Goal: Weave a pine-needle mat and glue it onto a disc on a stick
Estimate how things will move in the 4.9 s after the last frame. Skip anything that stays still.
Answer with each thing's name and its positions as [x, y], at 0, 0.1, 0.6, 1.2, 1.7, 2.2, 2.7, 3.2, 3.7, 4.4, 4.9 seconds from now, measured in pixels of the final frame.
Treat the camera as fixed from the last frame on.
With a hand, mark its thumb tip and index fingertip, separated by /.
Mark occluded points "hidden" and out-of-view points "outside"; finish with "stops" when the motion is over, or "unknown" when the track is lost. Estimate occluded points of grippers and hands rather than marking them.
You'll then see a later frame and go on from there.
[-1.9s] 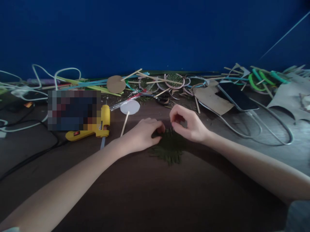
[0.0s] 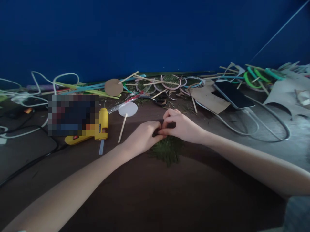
left hand: [163, 135]/[160, 136] [161, 134]/[161, 135] [159, 134]/[160, 135] [158, 134]/[160, 137] [157, 135]/[159, 137] [157, 135]/[158, 138] [161, 136]/[163, 136] [159, 136]/[164, 135] [156, 135]/[162, 132] [159, 135]/[164, 133] [165, 134]/[164, 133]
right hand: [159, 132]/[165, 134] [159, 129]/[165, 134] [167, 134]/[166, 128] [164, 135]/[165, 130] [165, 135]/[165, 131] [168, 131]/[165, 132] [165, 136]/[168, 137] [163, 119]/[169, 126] [171, 131]/[170, 129] [172, 130]/[170, 128] [165, 129]/[164, 126]

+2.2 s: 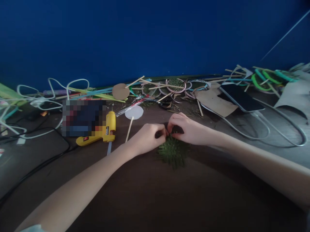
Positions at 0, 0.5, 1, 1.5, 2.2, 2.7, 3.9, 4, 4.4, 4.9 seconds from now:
left hand: [163, 137]/[164, 140] [167, 138]/[169, 139] [165, 138]/[170, 138] [162, 137]/[168, 134] [165, 137]/[170, 135] [171, 136]/[169, 135] [167, 137]/[168, 138] [168, 137]/[168, 138] [168, 137]/[172, 138] [165, 139]/[170, 139]
right hand: [174, 134]/[171, 135] [171, 139]/[174, 139] [169, 122]/[175, 128] [177, 134]/[176, 132] [178, 133]/[176, 130] [171, 132]/[170, 128] [177, 137]/[175, 134] [177, 136]/[176, 134] [176, 136]/[178, 136] [180, 134]/[179, 138]

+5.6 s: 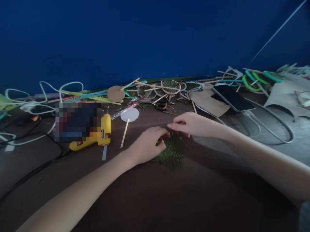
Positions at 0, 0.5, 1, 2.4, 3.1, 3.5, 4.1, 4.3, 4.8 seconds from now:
left hand: [162, 141]/[169, 139] [161, 141]/[168, 139] [160, 141]/[168, 139] [162, 138]/[169, 137] [169, 139]/[169, 137] [167, 137]/[169, 137] stops
right hand: [168, 127]/[180, 133] [175, 137]/[179, 136] [174, 136]/[179, 137] [178, 136]/[182, 137] [170, 135]/[173, 137] [176, 132]/[176, 132] [178, 139]/[175, 132] [178, 140]/[177, 134] [179, 138]/[176, 134]

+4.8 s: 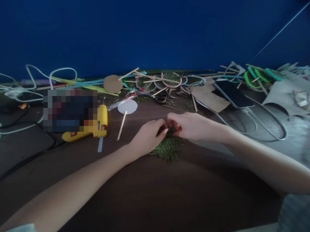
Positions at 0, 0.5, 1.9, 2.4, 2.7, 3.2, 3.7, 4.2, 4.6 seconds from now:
right hand: [177, 132]/[174, 128] [178, 127]/[175, 129] [178, 129]/[181, 131] [177, 129]/[180, 130] [179, 127]/[179, 131] [177, 127]/[177, 132] stops

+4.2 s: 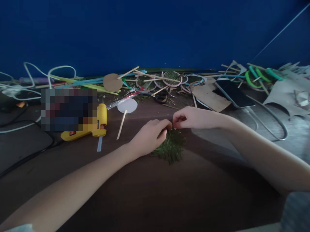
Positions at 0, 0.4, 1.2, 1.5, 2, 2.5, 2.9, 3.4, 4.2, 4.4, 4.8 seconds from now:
left hand: [165, 132]/[170, 130] [164, 132]/[170, 131] [165, 132]/[172, 131] [165, 132]/[170, 130] [164, 132]/[171, 131] [163, 134]/[172, 130] [163, 134]/[171, 127] [163, 132]/[170, 131] [171, 141]/[176, 136] stops
right hand: [177, 127]/[176, 129] [176, 128]/[176, 130] [178, 128]/[175, 130] [178, 137]/[176, 129] [179, 130]/[177, 129] [180, 130]/[179, 132] [179, 130]/[177, 133] [177, 130]/[177, 130] stops

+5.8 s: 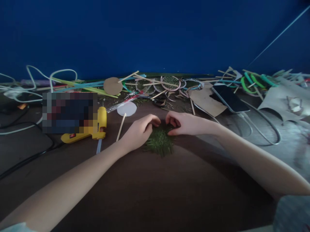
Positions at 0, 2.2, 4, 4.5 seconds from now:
green woven pine-needle mat: [159, 139] [154, 141] [153, 142] [154, 143]
right hand: [169, 134]/[168, 125] [162, 144]/[159, 148] [158, 145]/[153, 147] [159, 142]/[154, 142]

